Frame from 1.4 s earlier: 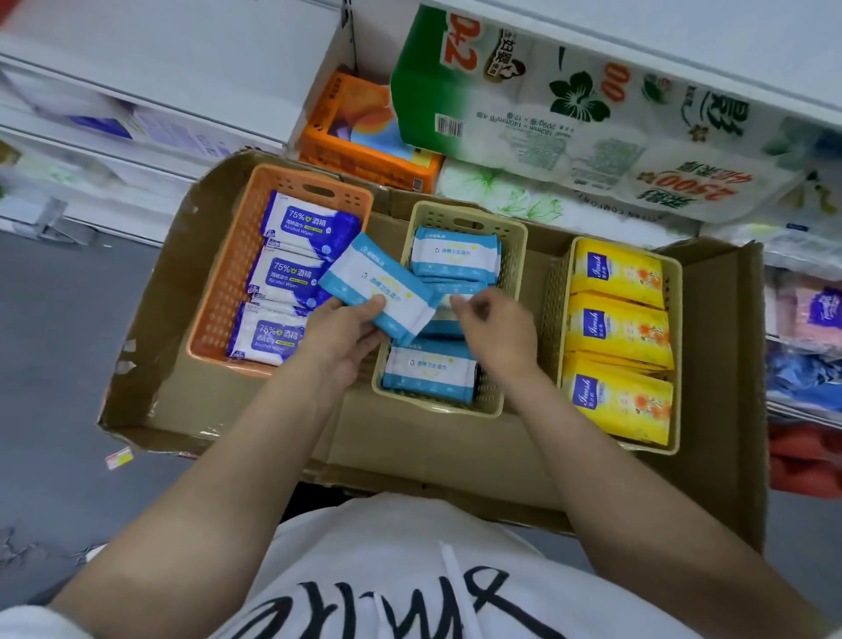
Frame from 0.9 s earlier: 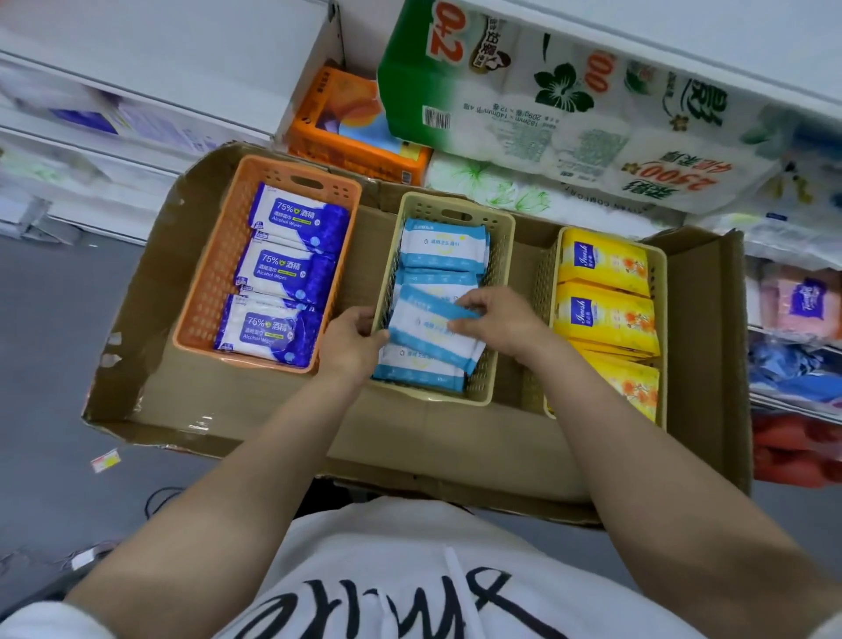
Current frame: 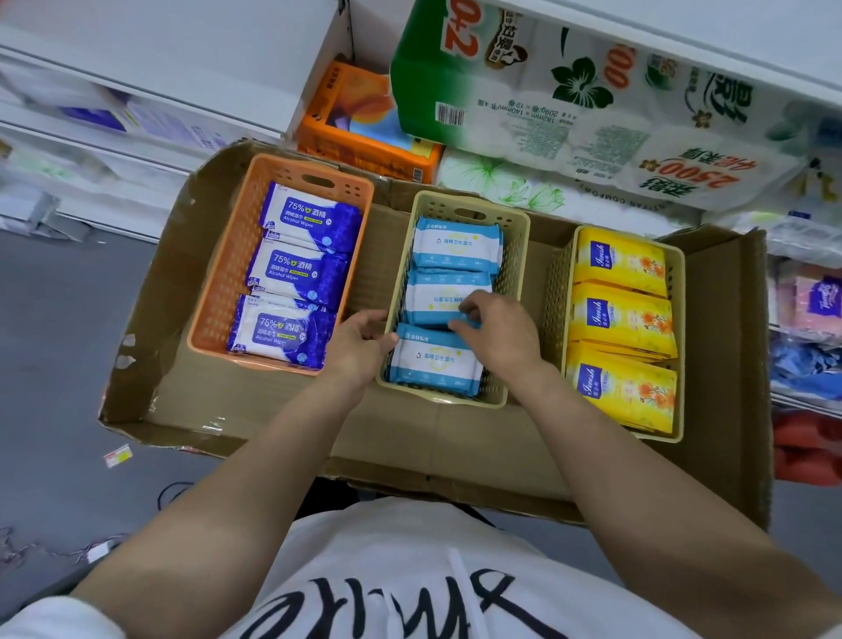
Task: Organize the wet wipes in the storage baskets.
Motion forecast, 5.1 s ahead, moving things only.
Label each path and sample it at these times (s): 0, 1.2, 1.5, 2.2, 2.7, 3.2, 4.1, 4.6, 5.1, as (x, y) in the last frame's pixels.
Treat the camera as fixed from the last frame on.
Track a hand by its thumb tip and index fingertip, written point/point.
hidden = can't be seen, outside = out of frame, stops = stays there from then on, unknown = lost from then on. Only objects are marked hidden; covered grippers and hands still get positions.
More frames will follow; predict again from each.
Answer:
left hand: (393, 331)/(385, 311) (407, 269)/(402, 243) (405, 269)/(402, 243) (406, 264)/(405, 236) (406, 265)/(406, 236) (406, 263)/(406, 236) (405, 269)/(404, 242) (397, 303)/(398, 274) (396, 304)/(395, 276)
right hand: (451, 319)/(463, 305) (445, 256)/(444, 219) (450, 261)/(452, 225) (449, 262)/(453, 225) (433, 268)/(458, 226) (456, 259)/(455, 223) (466, 252)/(472, 225) (445, 310)/(447, 273) (450, 278)/(460, 249)

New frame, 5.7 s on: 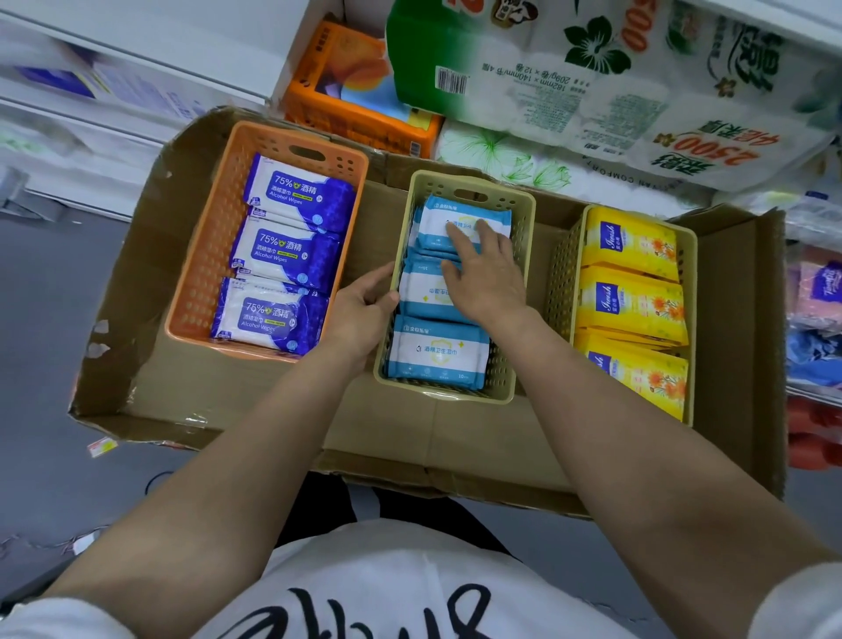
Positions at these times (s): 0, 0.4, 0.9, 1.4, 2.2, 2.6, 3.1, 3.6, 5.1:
orange perforated basket: (268, 244) (268, 244) (268, 244) (268, 244) (268, 244) (268, 244) (268, 244) (284, 244) (293, 246)
left hand: (394, 289)/(393, 258) (395, 289)/(394, 258) (395, 289)/(394, 257) (397, 287)/(395, 257) (395, 289)/(394, 259) (395, 290)/(393, 259) (395, 292)/(391, 260) (207, 221)/(190, 207) (203, 232)/(208, 210)
right hand: (448, 256)/(455, 222) (448, 264)/(453, 230) (447, 253)/(452, 221) (441, 294)/(438, 256) (440, 296)/(438, 257) (443, 307)/(440, 261) (423, 342)/(425, 309) (301, 244)/(314, 216) (287, 208)/(308, 173)

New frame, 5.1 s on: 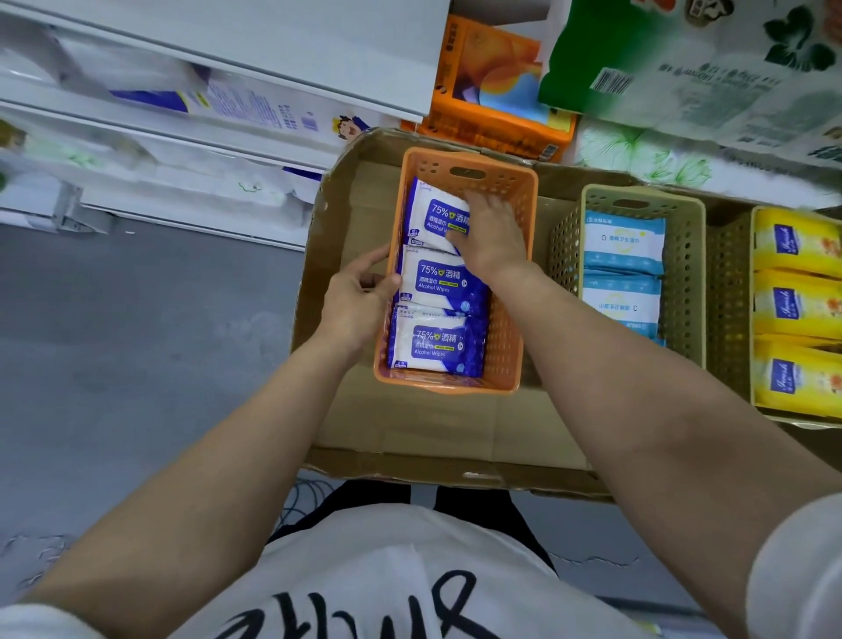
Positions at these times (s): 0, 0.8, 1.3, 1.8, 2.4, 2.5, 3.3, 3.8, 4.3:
left hand: (399, 271)/(389, 245) (399, 273)/(390, 247) (401, 271)/(388, 247) (400, 271)/(389, 248) (400, 271)/(389, 247) (400, 272)/(389, 248) (400, 272)/(389, 247) (408, 261)/(384, 245) (779, 296)/(757, 258)
right hand: (448, 231)/(463, 191) (438, 329)/(441, 310) (443, 301)/(446, 268) (444, 268)/(453, 223) (418, 338)/(430, 299) (419, 338)/(432, 302) (428, 303)/(440, 260) (447, 285)/(445, 239) (834, 258)/(832, 238)

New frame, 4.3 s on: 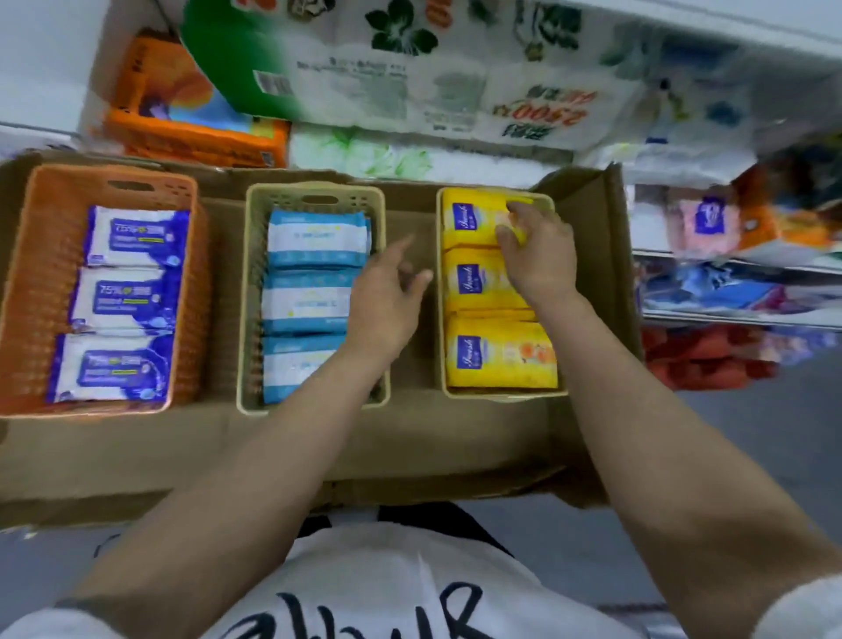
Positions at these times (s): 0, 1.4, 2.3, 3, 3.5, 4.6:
pale yellow perforated basket: (501, 292) (482, 300) (487, 303) (487, 303) (487, 302) (474, 302)
left hand: (426, 270)/(410, 236) (432, 292)/(410, 253) (472, 352)/(450, 300) (479, 283)/(452, 242) (428, 309)/(413, 274) (235, 303)/(235, 285)
right hand: (502, 227)/(509, 208) (502, 271)/(513, 233) (505, 346)/(518, 284) (506, 284)/(517, 242) (539, 296)/(541, 278) (366, 299)/(381, 299)

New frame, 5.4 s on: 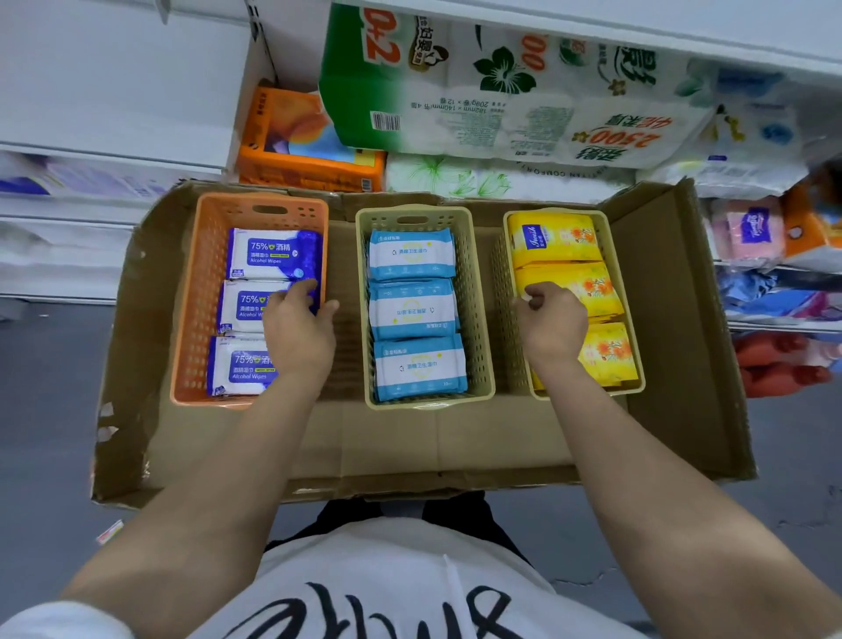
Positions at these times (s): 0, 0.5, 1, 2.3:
left hand: (332, 299)/(309, 282) (328, 303)/(309, 280) (363, 318)/(352, 280) (351, 304)/(350, 272)
right hand: (519, 296)/(530, 287) (519, 292)/(520, 298) (478, 316)/(485, 326) (472, 310)/(482, 317)

